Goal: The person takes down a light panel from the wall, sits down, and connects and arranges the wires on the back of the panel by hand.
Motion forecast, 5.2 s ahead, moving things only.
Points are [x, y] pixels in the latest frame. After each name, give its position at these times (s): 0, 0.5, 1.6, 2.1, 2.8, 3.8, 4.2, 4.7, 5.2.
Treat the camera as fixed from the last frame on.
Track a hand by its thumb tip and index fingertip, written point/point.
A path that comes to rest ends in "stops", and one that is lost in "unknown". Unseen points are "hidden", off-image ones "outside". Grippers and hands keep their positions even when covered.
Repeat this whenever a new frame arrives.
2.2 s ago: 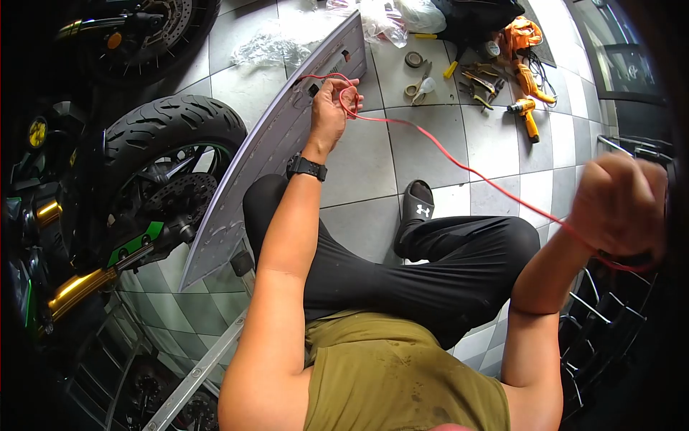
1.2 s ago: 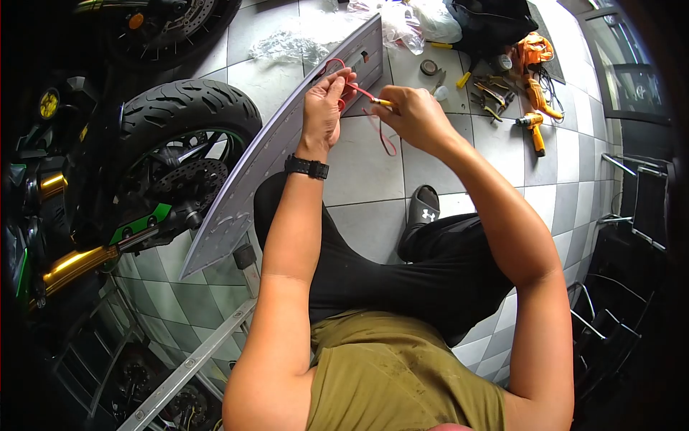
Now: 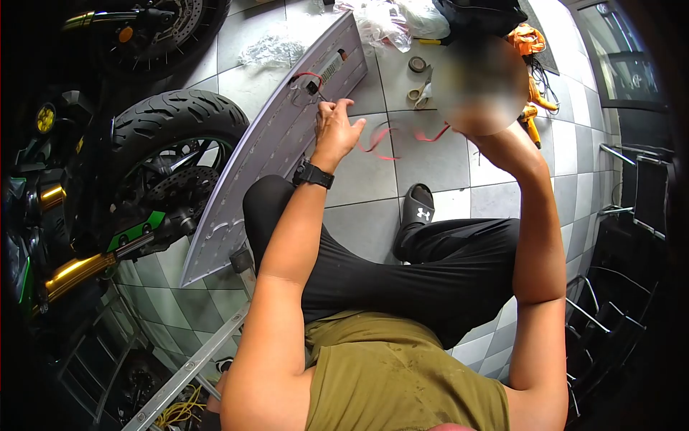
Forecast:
grey light panel: [276, 135] [276, 135] [276, 135] [276, 135] [276, 135] [289, 131] [289, 132] stops
red and black wire: [381, 138] [398, 116] [468, 84] [388, 126] [354, 115] [334, 125] stops
yellow pencil: hidden hidden [583, 113] hidden hidden [317, 73] [321, 72] [341, 69] [332, 70]
left hand: [362, 121]/[347, 99] [383, 132]/[393, 122] [382, 144]/[377, 124] [386, 114]/[387, 103] [349, 77]/[350, 77] [293, 64]/[295, 64] [298, 67]/[298, 69] [299, 68]/[301, 72] [302, 70]/[305, 72]
right hand: [454, 129]/[460, 127] [468, 108]/[456, 81] [537, 86]/[529, 78] [418, 116]/[415, 108] [369, 94]/[368, 86] [314, 77]/[316, 72] [312, 78]/[313, 71] [315, 78]/[315, 76] [312, 82]/[318, 82]

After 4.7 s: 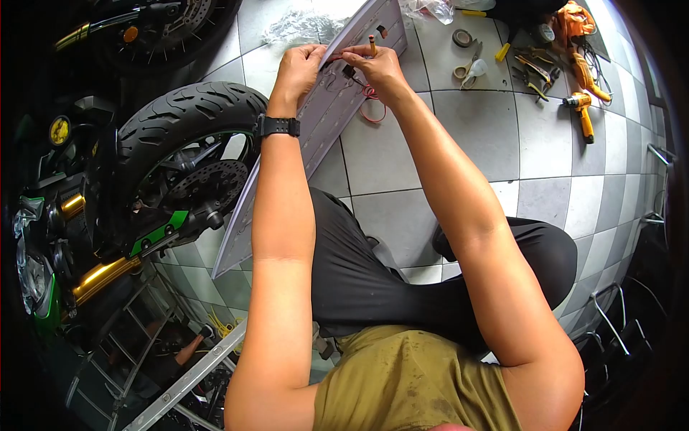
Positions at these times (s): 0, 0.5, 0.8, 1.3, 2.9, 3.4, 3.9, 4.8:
grey light panel: [314, 124] [315, 124] [316, 126] [316, 127] [327, 121] [338, 130] [350, 142] [366, 174]
red and black wire: [370, 108] [370, 110] [369, 110] [370, 108] [371, 101] [373, 109] [376, 118] [411, 149]
yellow pencil: [372, 45] [362, 47] [365, 45] [368, 43] [325, 45] hidden hidden hidden

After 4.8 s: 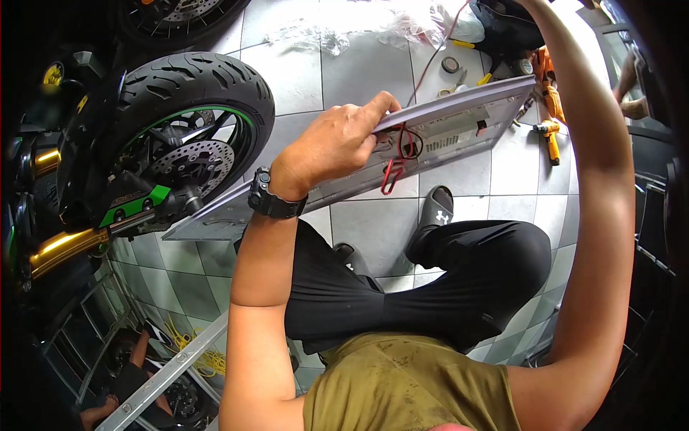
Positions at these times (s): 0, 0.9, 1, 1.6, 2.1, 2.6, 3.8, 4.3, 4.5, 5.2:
grey light panel: [366, 167] [353, 160] [354, 161] [330, 137] [311, 136] [311, 137] [341, 122] [320, 135] [317, 138] [312, 137]
red and black wire: [398, 156] [392, 110] [391, 110] [365, 93] [378, 84] [375, 77] [382, 90] [386, 81] [388, 79] [381, 78]
yellow pencil: hidden [423, 10] [419, 26] [376, 102] [416, 98] [413, 97] [403, 106] [420, 78] [435, 69] [419, 77]
left hand: [369, 133]/[388, 111] [352, 123]/[371, 100] [354, 124]/[374, 102] [345, 91]/[361, 67] [334, 85]/[342, 66] [333, 84]/[342, 66] [344, 86]/[351, 65] [339, 86]/[347, 67] stops
right hand: outside [428, 32]/[422, 30] [431, 43]/[415, 30] [373, 101]/[376, 75] [409, 96]/[404, 81] [411, 97]/[401, 83] [401, 103]/[408, 86] [398, 80]/[393, 82] [406, 73]/[400, 79] [409, 87]/[414, 79]

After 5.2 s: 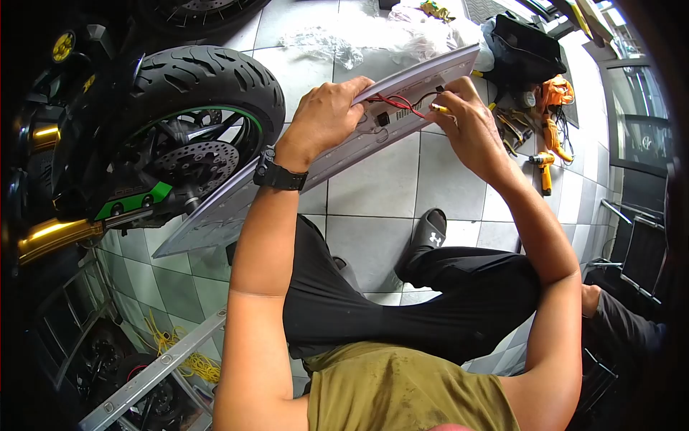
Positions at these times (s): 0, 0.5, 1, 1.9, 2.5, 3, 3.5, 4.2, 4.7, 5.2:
grey light panel: [328, 153] [335, 155] [333, 156] [343, 168] [348, 178] [348, 177] [336, 162] [324, 161] stops
red and black wire: [405, 105] [415, 102] [415, 112] [399, 121] [399, 67] [428, 68] [382, 107] [380, 106] [385, 105] [386, 104]
yellow pencil: [440, 109] [462, 93] [452, 97] [457, 97] [413, 35] [456, 16] [399, 123] [421, 98] [423, 99] [413, 104]
left hand: [361, 103]/[368, 86] [366, 107]/[377, 91] [364, 108]/[377, 90] [370, 123]/[386, 100] [377, 138]/[396, 112] [374, 135]/[395, 109] [362, 111]/[372, 92] [361, 109]/[367, 87] stops
right hand: [430, 117]/[435, 109] [436, 90]/[434, 102] [429, 99]/[423, 107] [434, 101]/[426, 92] [429, 44]/[421, 40] [467, 23]/[464, 17] [398, 120]/[399, 102] [387, 104]/[390, 106] [394, 110]/[389, 111] [382, 113]/[401, 110]

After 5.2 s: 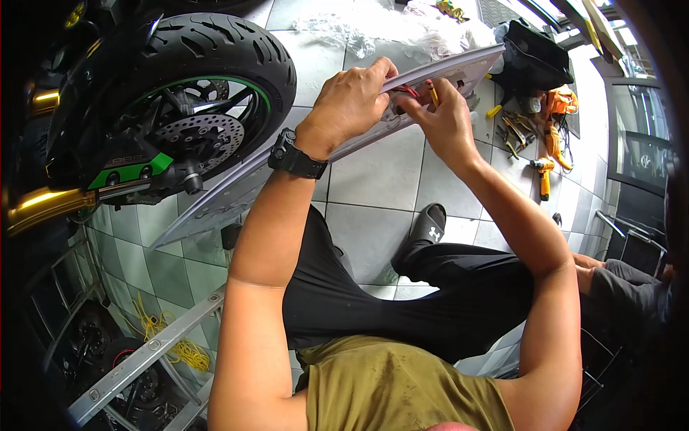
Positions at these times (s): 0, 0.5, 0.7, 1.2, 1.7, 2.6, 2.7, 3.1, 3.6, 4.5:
yellow pencil: [433, 94] [447, 93] [447, 95] [451, 99] [445, 106] [432, 97] [433, 97] [411, 112] [438, 85] [444, 87]
right hand: [402, 99]/[420, 98] [416, 94]/[412, 93] [418, 97]/[413, 98] [424, 95]/[429, 90] [420, 100]/[429, 94] [422, 100]/[427, 85] [423, 98]/[429, 81] [414, 100]/[416, 87] [414, 90]/[416, 82] [413, 86]/[420, 88]

